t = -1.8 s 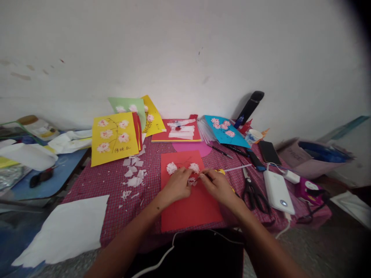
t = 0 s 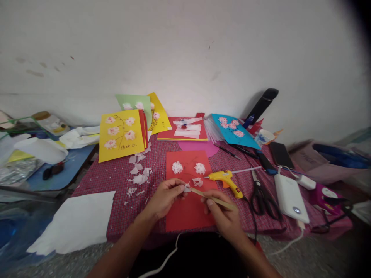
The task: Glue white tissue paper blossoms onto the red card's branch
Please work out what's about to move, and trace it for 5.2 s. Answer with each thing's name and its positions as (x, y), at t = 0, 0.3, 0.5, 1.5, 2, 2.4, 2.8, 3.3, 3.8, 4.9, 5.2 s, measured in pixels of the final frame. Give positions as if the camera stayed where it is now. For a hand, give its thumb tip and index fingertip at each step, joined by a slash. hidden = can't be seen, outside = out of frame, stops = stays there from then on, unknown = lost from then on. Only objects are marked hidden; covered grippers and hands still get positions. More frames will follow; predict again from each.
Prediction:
wooden pencil: (212, 198) (212, 197) (216, 199) (222, 195) (230, 191) (229, 191) (221, 188) (217, 189) (211, 186) (215, 190) (213, 190)
small white tissue piece: (187, 188) (188, 193) (191, 201) (200, 192) (208, 187) (208, 186) (201, 185) hidden hidden hidden hidden
left hand: (186, 187)/(186, 187) (189, 195)/(189, 193) (192, 202)/(193, 201) (199, 194)/(201, 194) (200, 188)/(198, 186) (199, 181)/(198, 184) (199, 179)/(197, 183) (197, 179)/(197, 183) (196, 180)/(199, 182) (165, 201)/(171, 198) (165, 203)/(170, 200)
right hand: (209, 200)/(203, 199) (211, 197)/(207, 195) (214, 198)/(211, 198) (218, 193)/(216, 194) (226, 188)/(224, 188) (223, 188)/(221, 189) (214, 185)/(212, 187) (209, 187)/(206, 189) (205, 186)/(200, 186) (211, 189)/(207, 188) (208, 189)/(204, 190)

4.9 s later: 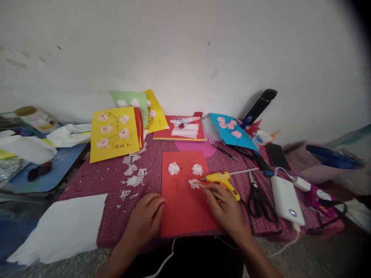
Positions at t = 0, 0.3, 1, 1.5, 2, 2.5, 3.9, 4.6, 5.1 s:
wooden pencil: (212, 193) (210, 193) (211, 195) (208, 197) (213, 217) (213, 199) (216, 203) (217, 212) (217, 212)
left hand: (160, 205)/(166, 202) (160, 206)/(166, 204) (161, 207)/(166, 203) (159, 208)/(164, 204) (175, 199)/(183, 192) (185, 188)/(195, 182) (148, 200)/(153, 207) (155, 203)/(162, 203) (158, 204)/(166, 203)
right hand: (208, 192)/(204, 191) (205, 192)/(200, 193) (206, 194)/(202, 193) (205, 196)/(201, 195) (210, 217)/(201, 213) (209, 197)/(203, 195) (225, 216)/(211, 205) (229, 189)/(229, 182) (229, 189)/(228, 184)

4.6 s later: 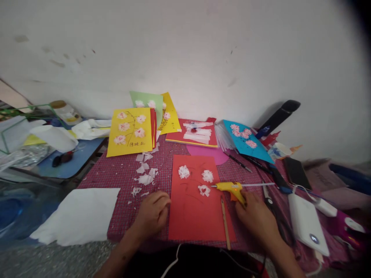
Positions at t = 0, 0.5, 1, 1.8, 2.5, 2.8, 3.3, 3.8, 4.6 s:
wooden pencil: (225, 222) (225, 222) (225, 222) (224, 220) (223, 215) (229, 216) (199, 205) (203, 210) (216, 225)
yellow hot glue gun: (232, 188) (230, 188) (246, 188) (234, 188) stops
small white tissue piece: hidden hidden hidden hidden (148, 181) (161, 192) (181, 205) (186, 209) (190, 204)
left hand: (164, 204)/(171, 204) (167, 205)/(174, 205) (169, 204)/(175, 205) (142, 181)/(146, 178) (148, 182)/(145, 184) (160, 191)/(156, 192) (177, 201)/(175, 202) (187, 212)/(186, 207) (191, 201)/(191, 203)
right hand: (239, 200)/(239, 193) (239, 200)/(239, 194) (244, 198)/(248, 198) (226, 212)/(225, 204) (227, 217)/(220, 210) (218, 215)/(214, 209) (187, 204)/(190, 204) (189, 210)/(192, 209) (207, 221)/(198, 213)

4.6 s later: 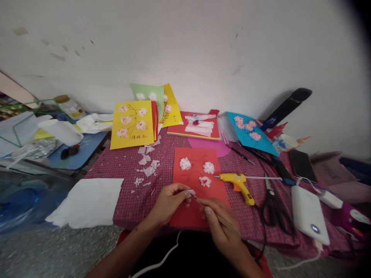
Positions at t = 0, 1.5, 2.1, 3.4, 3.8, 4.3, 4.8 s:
wooden pencil: (216, 214) (222, 177) (217, 176) (225, 176) (229, 185) (208, 203) (210, 207)
small white tissue piece: (191, 194) (210, 178) hidden hidden hidden hidden hidden
left hand: (192, 191)/(192, 193) (206, 179)/(209, 180) (198, 177)/(203, 178) (195, 191)/(199, 190) (179, 181)/(186, 180) (176, 186)/(176, 190) (184, 189)/(184, 193)
right hand: (207, 210)/(198, 202) (216, 177)/(211, 178) (212, 178)/(207, 178) (221, 174)/(218, 182) (227, 186)/(223, 186) (205, 203)/(198, 202) (208, 209)/(202, 206)

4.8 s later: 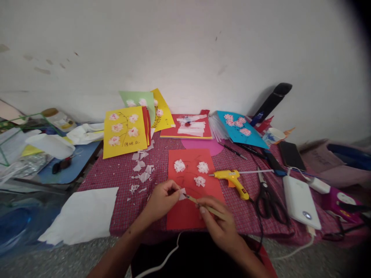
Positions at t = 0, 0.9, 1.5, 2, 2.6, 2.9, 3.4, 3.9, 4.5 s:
wooden pencil: (205, 206) (215, 202) (225, 199) (235, 185) (216, 176) (212, 174) (209, 174) (212, 174) (215, 175)
small white tissue piece: (182, 194) (191, 200) (202, 201) (211, 184) (203, 183) (202, 182) (202, 183) hidden hidden
left hand: (179, 191)/(179, 195) (189, 200)/(191, 199) (200, 200)/(204, 199) (194, 182)/(203, 184) (193, 182)/(200, 181) (193, 182)/(199, 181) (193, 183)/(200, 181) (195, 185)/(198, 179) (195, 186)/(199, 179)
right hand: (203, 208)/(196, 206) (211, 197)/(207, 198) (222, 198)/(218, 197) (230, 184)/(226, 183) (211, 176)/(208, 177) (207, 175)/(205, 177) (204, 175)/(203, 178) (200, 175)/(199, 178) (210, 175)/(208, 176)

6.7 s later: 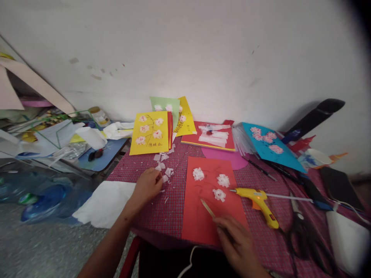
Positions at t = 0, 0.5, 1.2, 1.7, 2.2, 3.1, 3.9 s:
wooden pencil: (215, 219) (205, 213) (207, 218) (214, 230) stops
yellow hot glue gun: (256, 198) (256, 198) (256, 198) (256, 197) (263, 204) (281, 222) (263, 194)
small white tissue piece: (165, 178) (169, 180) (200, 192) (217, 214) (215, 212) (214, 213) (213, 204)
left hand: (161, 178)/(160, 182) (170, 184)/(171, 175) (200, 195)/(203, 197) (214, 213)/(217, 218) (212, 209)/(215, 214) (211, 209)/(215, 215) (209, 201)/(212, 206)
right hand: (221, 229)/(214, 223) (216, 226)/(205, 219) (219, 235)/(209, 224) (263, 211)/(264, 202) unknown

